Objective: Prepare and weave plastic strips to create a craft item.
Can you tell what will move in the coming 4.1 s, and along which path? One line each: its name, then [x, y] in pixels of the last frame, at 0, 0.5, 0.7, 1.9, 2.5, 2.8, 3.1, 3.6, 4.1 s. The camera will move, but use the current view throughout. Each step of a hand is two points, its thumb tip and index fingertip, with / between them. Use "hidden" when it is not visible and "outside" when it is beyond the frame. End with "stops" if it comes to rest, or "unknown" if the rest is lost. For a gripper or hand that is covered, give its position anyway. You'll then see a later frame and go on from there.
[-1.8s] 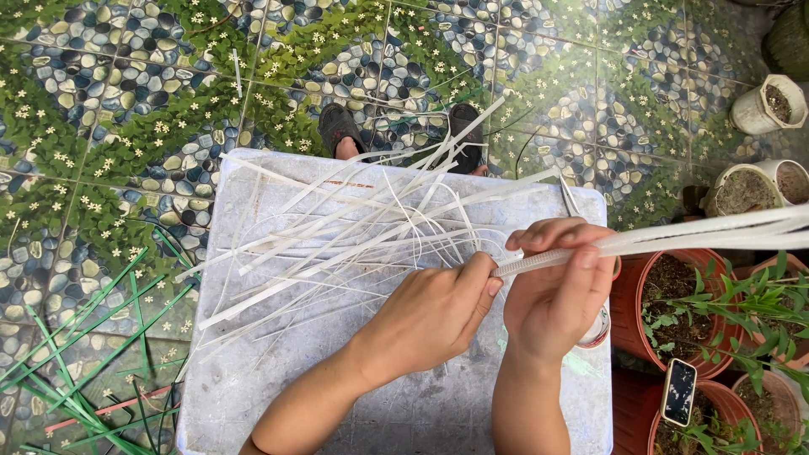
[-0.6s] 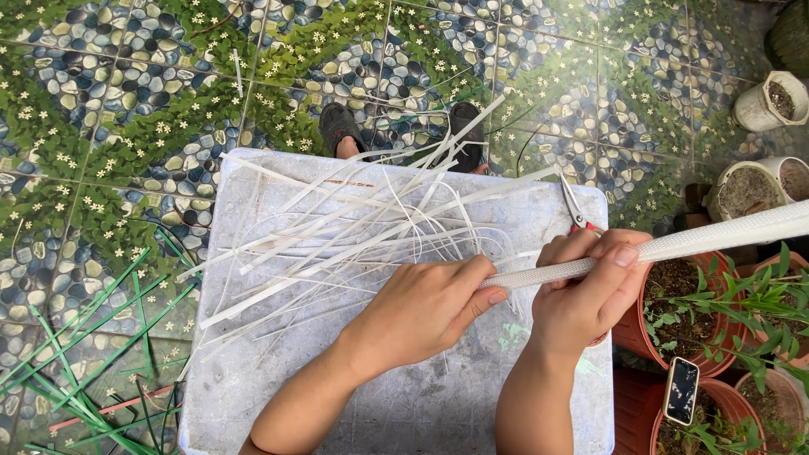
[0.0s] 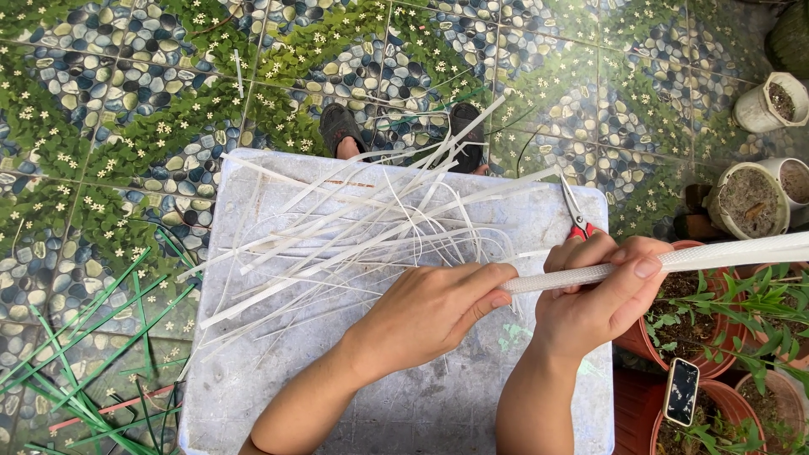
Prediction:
bundle of long white plastic strips: [676, 260] [667, 254] [664, 268] [676, 252] [711, 220] [711, 214] [712, 213] [710, 210] [710, 221]
left hand: [504, 301]/[508, 286] [504, 297]/[504, 285] [503, 301]/[494, 282] [498, 302]/[525, 264] [512, 341]/[547, 303] [517, 339]/[545, 304] [523, 342]/[546, 306] [524, 334]/[530, 314] [520, 349]/[512, 317]
right hand: [649, 257]/[622, 265] [572, 256]/[563, 268] [603, 255]/[589, 270] [661, 251]/[618, 260] [663, 233]/[622, 242] [659, 232]/[620, 241] [655, 231]/[618, 242] [642, 236]/[605, 250] [636, 243]/[598, 260]

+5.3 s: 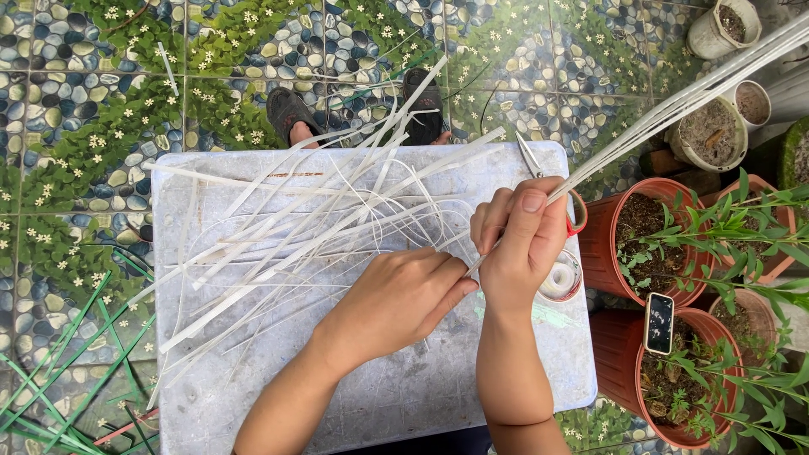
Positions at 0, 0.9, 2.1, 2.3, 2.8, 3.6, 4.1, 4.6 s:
bundle of long white plastic strips: [638, 134] [582, 111] [562, 121] [571, 124] [518, 122] [425, 145] [289, 131] [532, 112]
thin white plastic thread: hidden hidden hidden hidden hidden [380, 240] [98, 220] outside
left hand: [468, 284]/[458, 286] [445, 260]/[443, 268] [441, 261]/[451, 247] [433, 256]/[446, 257] [420, 258]/[422, 263] [361, 235]/[370, 235] [52, 230]/[73, 229] outside
right hand: [538, 192]/[514, 205] [521, 199]/[493, 191] [501, 226]/[471, 246] [491, 232]/[464, 246] [466, 236]/[444, 245] [420, 232]/[399, 258] [394, 254]/[403, 269] [543, 213]/[529, 235]

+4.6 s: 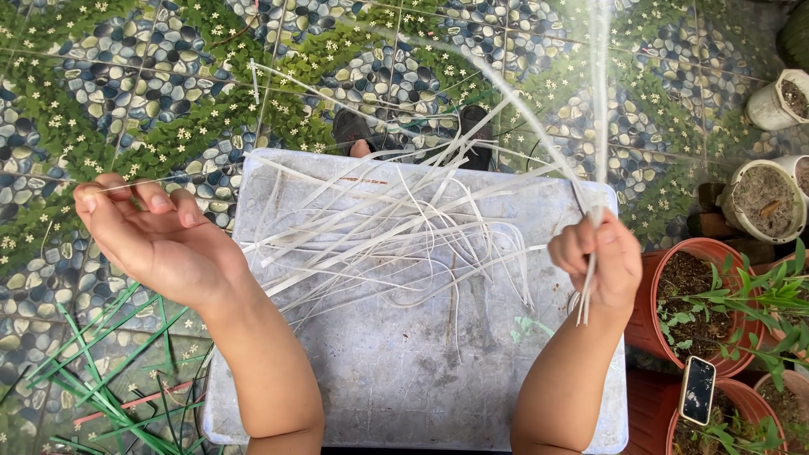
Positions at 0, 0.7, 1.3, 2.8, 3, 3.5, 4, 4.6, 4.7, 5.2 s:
bundle of long white plastic strips: [600, 145] [689, 259] [661, 220] [617, 218] [617, 218] [624, 221] [600, 226] [564, 245] [561, 246] [562, 256]
thin white plastic thread: [139, 183] [207, 205] [154, 235] hidden hidden hidden hidden hidden hidden hidden
left hand: [91, 201]/[105, 189] [160, 176]/[211, 215] [48, 333]/[23, 193] [166, 297]/[257, 170] [166, 299]/[260, 170] [143, 338]/[204, 182] outside [379, 292]/[341, 243] stops
right hand: [600, 236]/[584, 255] [725, 250]/[686, 247] [657, 230]/[627, 239] [616, 228]/[590, 237] [617, 228]/[591, 238] [622, 229]/[597, 239] [601, 230]/[579, 241] [572, 231]/[560, 242] [571, 232]/[560, 243] [582, 233]/[568, 240]

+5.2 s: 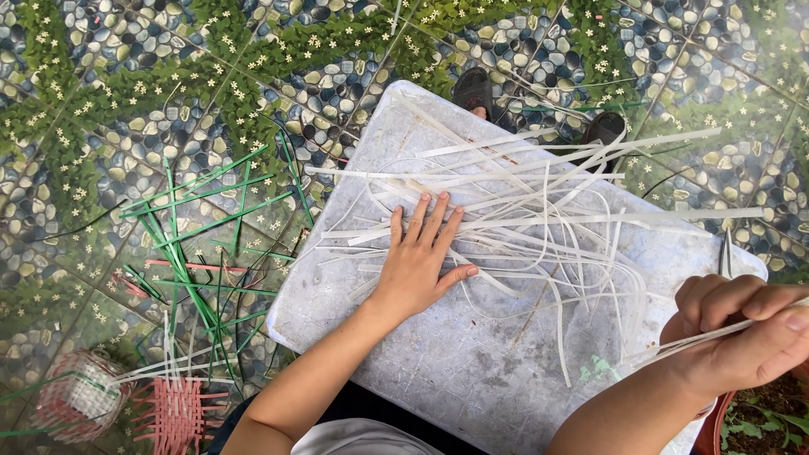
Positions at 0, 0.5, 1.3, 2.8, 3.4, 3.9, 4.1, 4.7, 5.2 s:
bundle of long white plastic strips: [740, 326] [734, 330] [734, 331] [740, 348] outside outside outside outside outside
left hand: [478, 271]/[460, 207] [482, 266]/[463, 206] [340, 160]/[333, 155] [298, 198]/[312, 194] [307, 218]/[320, 224] [299, 222]/[311, 244] [294, 224]/[313, 224] [326, 238]/[335, 264] [359, 257]/[372, 277]
right hand: [791, 314]/[755, 312] [796, 318]/[754, 315] [794, 318]/[755, 313] [782, 337]/[742, 336] outside/[785, 360] outside/[797, 365] outside/[789, 360] outside/[773, 351] outside/[769, 348]

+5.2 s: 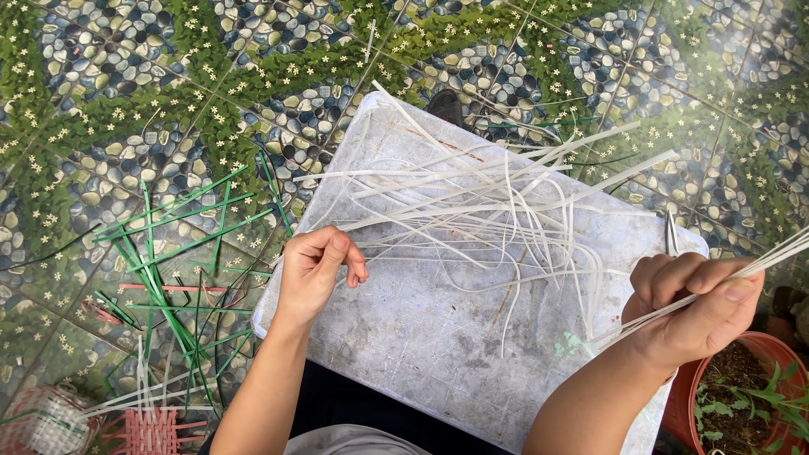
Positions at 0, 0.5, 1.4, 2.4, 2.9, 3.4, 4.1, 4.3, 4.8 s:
left hand: [349, 239]/[360, 259] [373, 264]/[371, 269] [367, 252]/[387, 250] [371, 252]/[391, 250] [376, 257]/[392, 251] [386, 268]/[386, 264] [385, 265]/[382, 262] [374, 254]/[385, 262] [380, 264]/[379, 269]

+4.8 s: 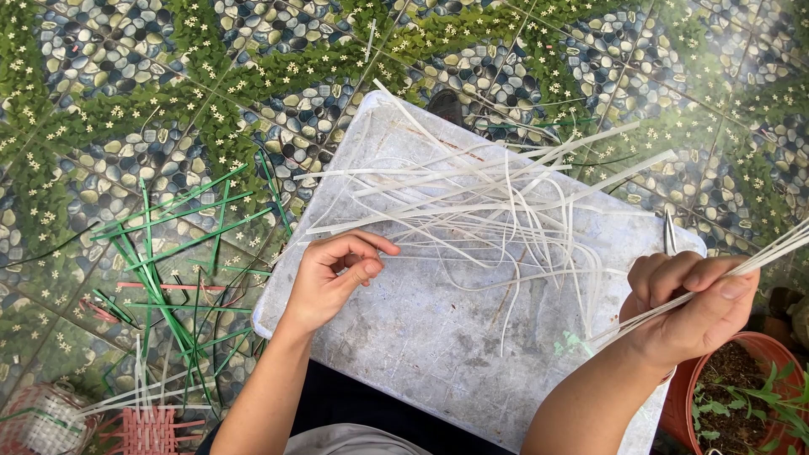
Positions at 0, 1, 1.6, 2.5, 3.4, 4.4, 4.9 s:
bundle of long white plastic strips: [731, 273] [734, 273] [731, 272] [715, 277] [715, 279] [711, 260] [730, 289]
left hand: [380, 262]/[380, 267] [376, 257]/[374, 272] [372, 259]/[363, 287] [408, 266]/[391, 302] [431, 285]/[436, 297] [247, 332]/[313, 199] [323, 310]/[405, 261]
right hand: [734, 280]/[697, 282] [737, 281]/[699, 283] [734, 281]/[696, 282] [726, 276]/[692, 278] [729, 277]/[693, 280] [709, 269]/[672, 274] [691, 331]/[649, 323]

